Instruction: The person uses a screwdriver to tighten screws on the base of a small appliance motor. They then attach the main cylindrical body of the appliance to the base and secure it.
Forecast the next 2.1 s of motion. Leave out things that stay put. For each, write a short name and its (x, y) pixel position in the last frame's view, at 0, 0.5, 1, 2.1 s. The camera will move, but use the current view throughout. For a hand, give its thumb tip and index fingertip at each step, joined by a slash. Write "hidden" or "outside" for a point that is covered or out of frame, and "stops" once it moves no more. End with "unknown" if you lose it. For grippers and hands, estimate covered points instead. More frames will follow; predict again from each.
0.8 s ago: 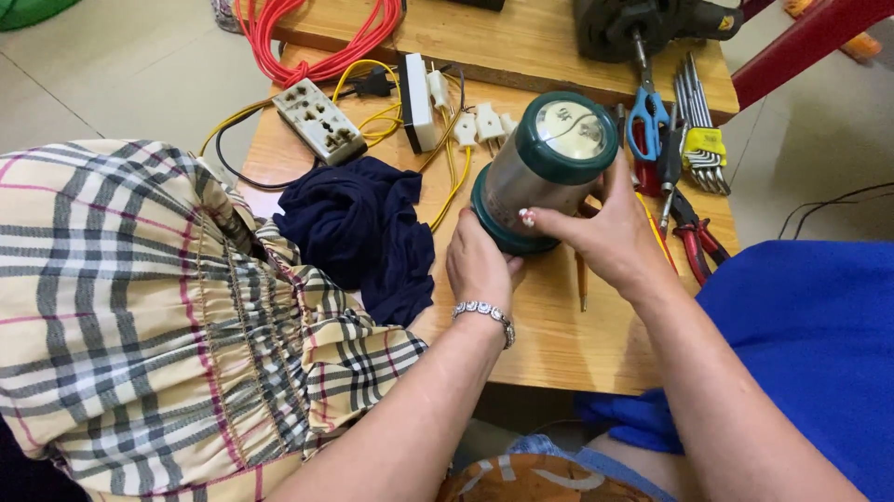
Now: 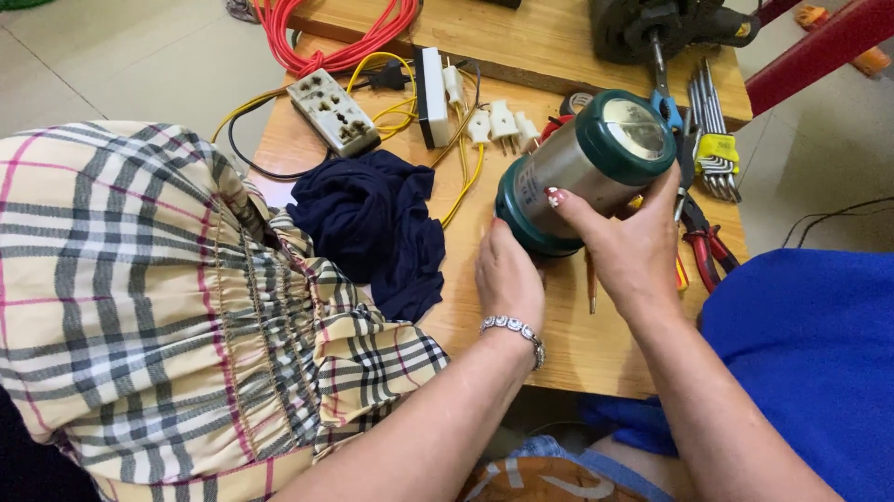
left hand: (507, 225)/(504, 220) (498, 217)/(498, 219) (493, 236)/(481, 212) (515, 249)/(511, 262)
right hand: (549, 188)/(654, 131) (555, 193)/(663, 130) (565, 209)/(653, 118) (573, 202)/(672, 137)

